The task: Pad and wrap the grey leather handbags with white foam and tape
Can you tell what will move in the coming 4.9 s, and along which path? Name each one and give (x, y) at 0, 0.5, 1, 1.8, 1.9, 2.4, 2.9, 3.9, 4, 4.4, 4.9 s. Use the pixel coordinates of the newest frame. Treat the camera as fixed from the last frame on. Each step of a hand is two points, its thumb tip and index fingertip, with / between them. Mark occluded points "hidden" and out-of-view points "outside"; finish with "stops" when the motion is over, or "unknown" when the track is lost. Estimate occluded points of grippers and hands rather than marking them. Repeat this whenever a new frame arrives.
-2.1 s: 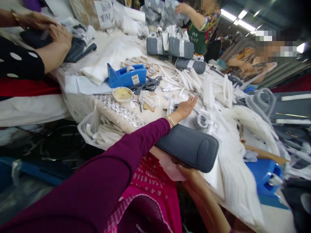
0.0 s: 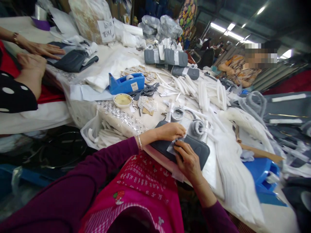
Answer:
left hand: (182, 136)/(185, 139) (172, 152)/(180, 152) (172, 151)/(179, 149) (170, 154)/(182, 145) (166, 157)/(181, 147) (168, 155)/(182, 146) unknown
right hand: (178, 153)/(172, 148) (179, 179)/(172, 171) (164, 161)/(156, 159) (169, 171)/(162, 167) (171, 170)/(165, 168) (171, 170)/(165, 168) (165, 173)/(158, 171) (167, 171)/(159, 168) (166, 171)/(158, 168) (172, 158)/(165, 157) (176, 145)/(174, 147)

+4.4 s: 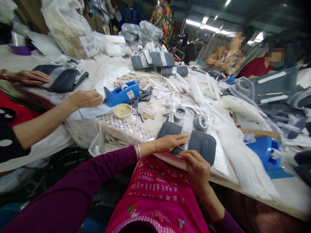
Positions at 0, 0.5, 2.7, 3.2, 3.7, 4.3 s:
translucent white foam strip: (186, 135) (186, 134) hidden (203, 140) (188, 141) (183, 143)
left hand: (177, 145)/(190, 144) (174, 153)/(181, 150) unknown
right hand: (185, 157)/(179, 158) (185, 143)/(183, 145) unknown

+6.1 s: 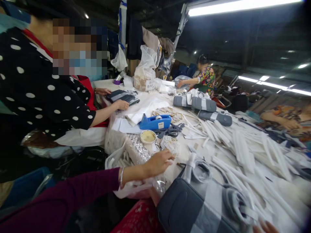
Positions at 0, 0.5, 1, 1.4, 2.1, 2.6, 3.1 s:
small hang tag with cord: hidden (174, 150) (177, 144) (178, 150) (179, 150) (181, 135) (177, 144)
left hand: (171, 165)/(175, 162) (178, 149)/(177, 145) (180, 140)/(180, 140) (179, 148)/(179, 146) (179, 148)/(180, 148) (190, 125)/(189, 125) (197, 127)/(195, 124)

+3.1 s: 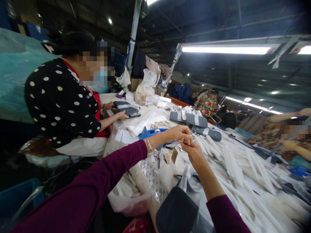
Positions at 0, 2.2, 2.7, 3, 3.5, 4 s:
small hang tag with cord: (175, 154) (218, 182) (219, 185) (218, 182) (223, 182) (222, 179)
left hand: (190, 139)/(189, 137) (221, 192)/(222, 191) (229, 193)/(225, 187) unknown
right hand: (180, 144)/(179, 142) (221, 189)/(221, 188) (222, 191)/(221, 190) (224, 194)/(222, 193) (225, 184)/(223, 185) (233, 190)/(226, 179)

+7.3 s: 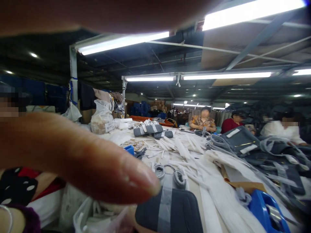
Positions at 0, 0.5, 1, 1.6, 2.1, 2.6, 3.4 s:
grey leather handbag: (168, 210) (168, 210) (168, 210) (168, 205) (167, 197) (182, 198) (178, 195)

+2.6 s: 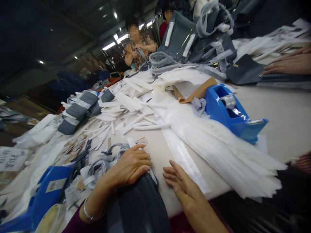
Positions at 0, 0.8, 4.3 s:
grey leather handbag: (136, 204) (131, 204) (122, 181)
left hand: (151, 169)/(154, 172) (146, 166)/(143, 174) (150, 172)/(147, 170)
right hand: (172, 182)/(169, 162) (151, 181)/(152, 164) (145, 163)/(139, 157)

